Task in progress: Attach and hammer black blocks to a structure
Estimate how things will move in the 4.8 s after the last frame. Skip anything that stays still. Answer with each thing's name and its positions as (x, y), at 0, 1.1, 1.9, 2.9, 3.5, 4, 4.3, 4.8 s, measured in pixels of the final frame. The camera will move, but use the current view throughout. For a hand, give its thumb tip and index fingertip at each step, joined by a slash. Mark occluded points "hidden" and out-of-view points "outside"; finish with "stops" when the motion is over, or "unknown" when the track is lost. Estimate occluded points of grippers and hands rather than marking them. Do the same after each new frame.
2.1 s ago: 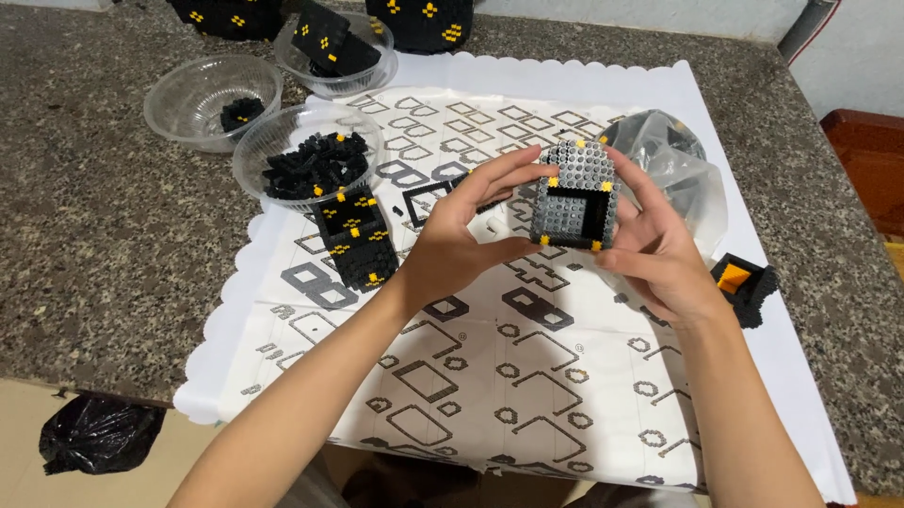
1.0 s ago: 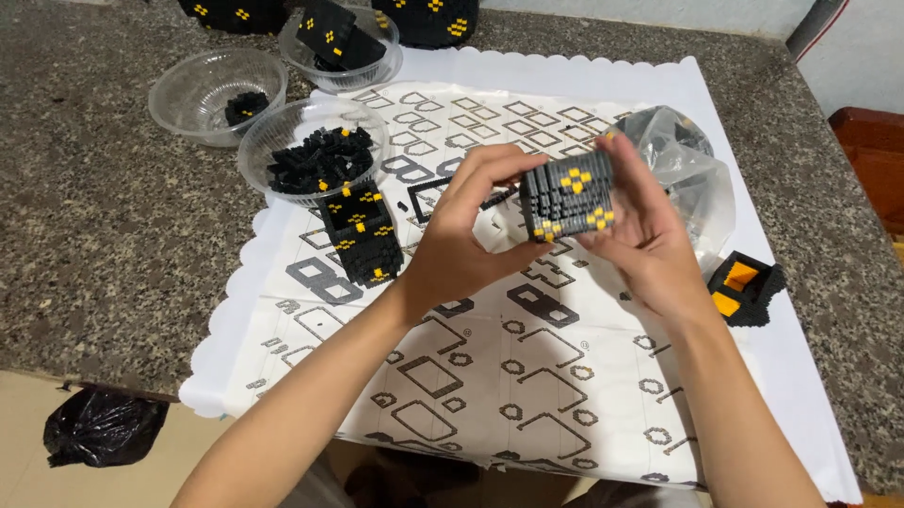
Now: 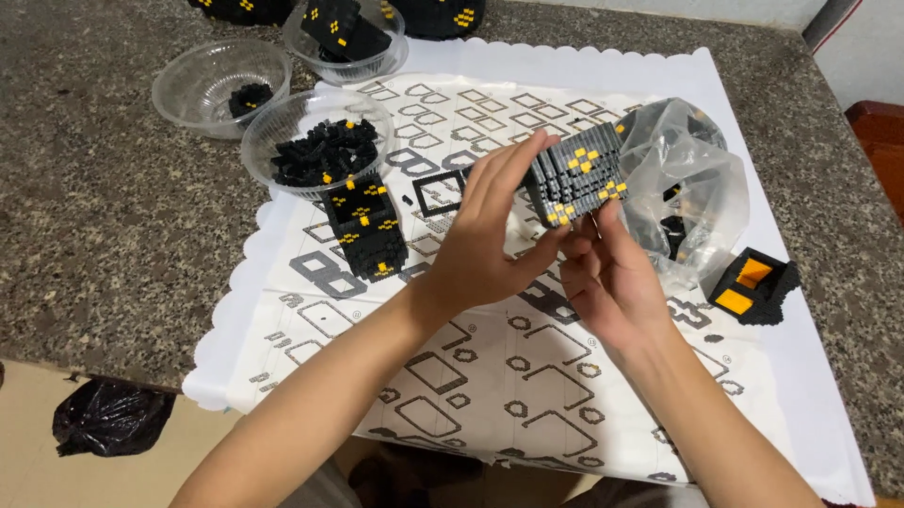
black and yellow block structure: (576, 174) (575, 175) (579, 172) (567, 172) (559, 187) (565, 192) stops
left hand: (564, 223)/(542, 140) (570, 220)/(546, 142) (576, 216)/(560, 139) (580, 226)/(526, 133) (592, 239)/(542, 143) (580, 232)/(543, 153) stops
right hand: (612, 204)/(599, 223) (580, 218)/(581, 201) (595, 205)/(597, 222) (594, 215)/(584, 192) (595, 203)/(575, 207) (603, 201)/(575, 190) (599, 205)/(570, 187) (603, 222)/(570, 192)

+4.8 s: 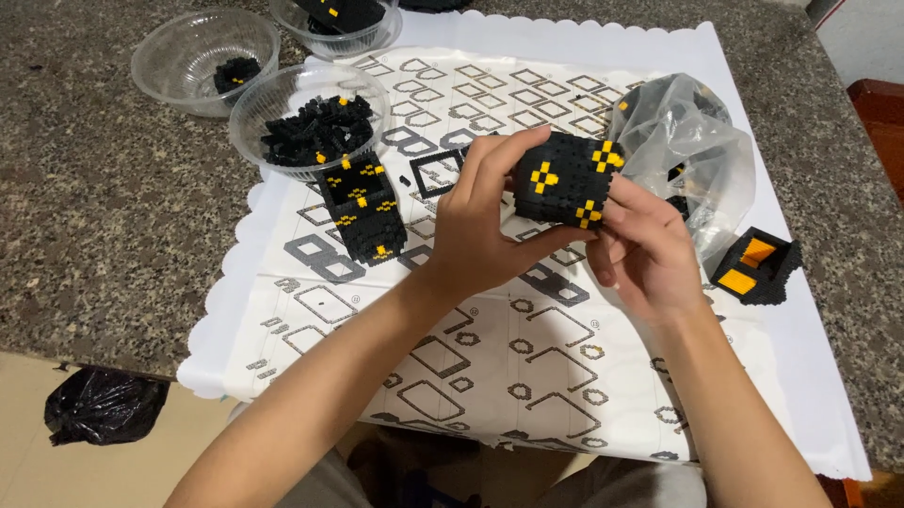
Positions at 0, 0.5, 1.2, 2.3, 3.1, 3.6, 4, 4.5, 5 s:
black and yellow block structure: (566, 179) (571, 175) (569, 177) (570, 194) (557, 192) (586, 217) (558, 214) stops
small white hammer: hidden hidden hidden hidden hidden hidden hidden (479, 198) (564, 192)
left hand: (585, 227)/(543, 135) (585, 218)/(540, 134) (584, 223)/(542, 137) (566, 231)/(564, 156) (576, 235)/(544, 165) (517, 246)/(524, 216) (488, 192)/(529, 162) (496, 218)/(469, 185) (532, 205)/(562, 182)
right hand: (606, 210)/(570, 178) (604, 214)/(595, 171) (605, 206)/(595, 178) (655, 174)/(635, 156) (588, 173)/(574, 161) (634, 172)/(611, 175) (592, 164)/(572, 165) (605, 182)/(596, 158) (580, 228)/(566, 171)

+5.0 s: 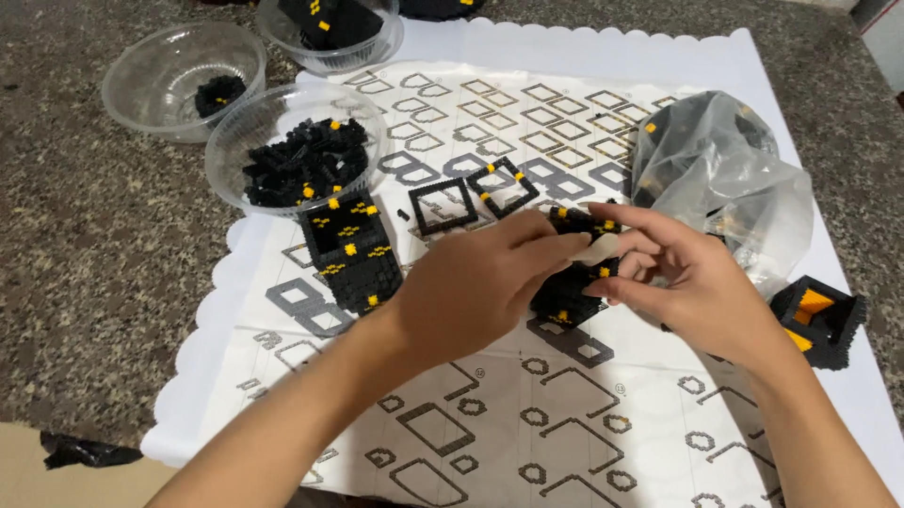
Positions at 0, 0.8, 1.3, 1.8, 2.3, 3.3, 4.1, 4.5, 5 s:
small white hammer: (589, 251) (608, 254) (601, 258) (606, 252) (611, 250) (537, 195) (575, 235) (521, 210) (517, 219)
left hand: (549, 265)/(586, 239) (555, 262)/(597, 249) (556, 266)/(599, 253) (561, 258)/(593, 249) (562, 258)/(598, 250) (515, 204)/(534, 187) (560, 244)/(567, 223) (516, 219)/(520, 208) (582, 292)/(587, 264)
right hand: (605, 283)/(587, 213) (597, 286)/(578, 214) (610, 279)/(579, 212) (594, 289)/(578, 217) (601, 289)/(579, 217) (624, 277)/(610, 214) (617, 283)/(592, 231) (595, 278)/(572, 236) (581, 329)/(623, 177)

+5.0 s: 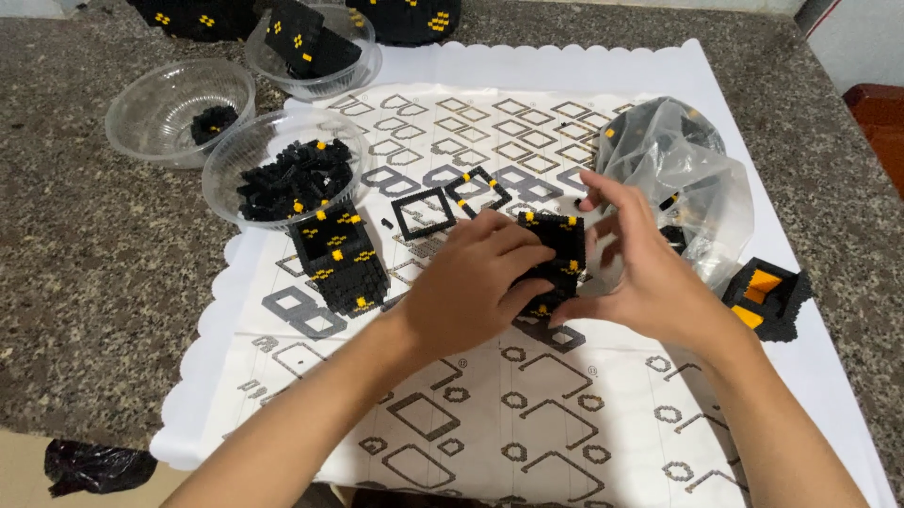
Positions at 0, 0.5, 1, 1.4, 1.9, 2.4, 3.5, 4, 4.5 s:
black and yellow block structure: (551, 262) (545, 260) (541, 252) (543, 249) (549, 242) (545, 259) (554, 265) stops
plain black square block frame: (422, 213) (422, 213) (422, 213) (422, 213) (422, 213) (422, 213) (419, 205) (440, 206) (443, 191)
small white hammer: (482, 219) (479, 228) (475, 237) stops
left hand: (547, 281)/(551, 256) (542, 284)/(553, 278) (543, 281)/(558, 265) (545, 272)/(553, 260) (539, 260)/(529, 186) (528, 252)/(523, 199) (490, 230)/(482, 217) (463, 236)/(452, 195) (446, 212)/(435, 177)
right hand: (550, 317)/(580, 175) (543, 323)/(546, 219) (547, 311)/(540, 220) (552, 307)/(554, 189) (544, 306)/(566, 187) (549, 315)/(551, 216) (560, 324)/(561, 220) stops

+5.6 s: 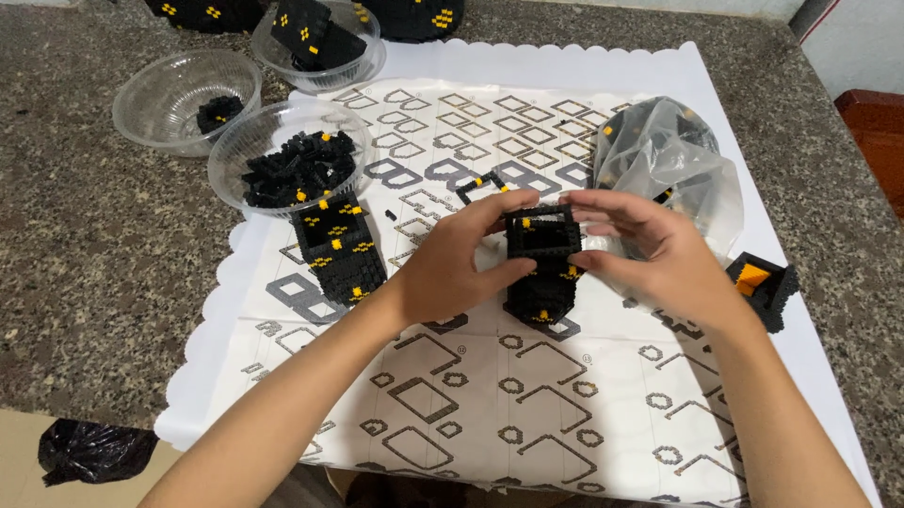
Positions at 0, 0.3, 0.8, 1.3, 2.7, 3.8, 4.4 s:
plain black square block frame: (542, 231) (545, 239) (547, 243) (547, 243) (549, 243) (561, 224) (596, 287)
left hand: (527, 263)/(533, 198) (531, 262)/(534, 202) (533, 268)/(533, 203) (533, 267)/(536, 208) (535, 273)/(537, 203) (545, 267)/(534, 176) (543, 280)/(562, 240)
right hand: (582, 261)/(569, 197) (589, 275)/(570, 207) (590, 279)/(571, 211) (588, 277)/(568, 215) (589, 280)/(573, 207) (599, 263)/(594, 201) (606, 245)/(581, 227)

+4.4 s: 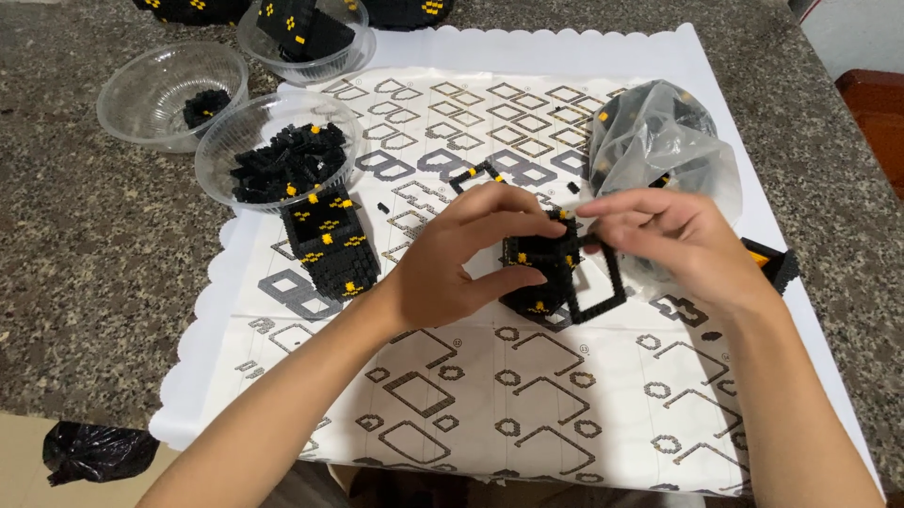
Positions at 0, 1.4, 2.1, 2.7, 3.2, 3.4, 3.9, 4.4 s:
black and yellow block structure: (538, 265) (542, 263) (536, 247) (533, 239) stops
plain black square block frame: (593, 278) (548, 230) (549, 220) (547, 218) (556, 229) (556, 233) (553, 234) (546, 234)
small white hammer: hidden hidden hidden (484, 227) (460, 212) (526, 250) (529, 219) (545, 223)
left hand: (539, 272)/(558, 230) (527, 257)/(527, 246) (512, 231)/(525, 227) (489, 232)/(507, 196) (401, 286)/(421, 237) (479, 278)/(495, 252) (476, 263)/(517, 207) (476, 271)/(546, 213)
right hand: (603, 235)/(578, 217) (582, 268)/(565, 190) (566, 267)/(555, 202) (567, 258)/(560, 235) (550, 273)/(561, 262) (531, 268)/(553, 258) (550, 287)/(542, 256) (553, 294)/(551, 189)

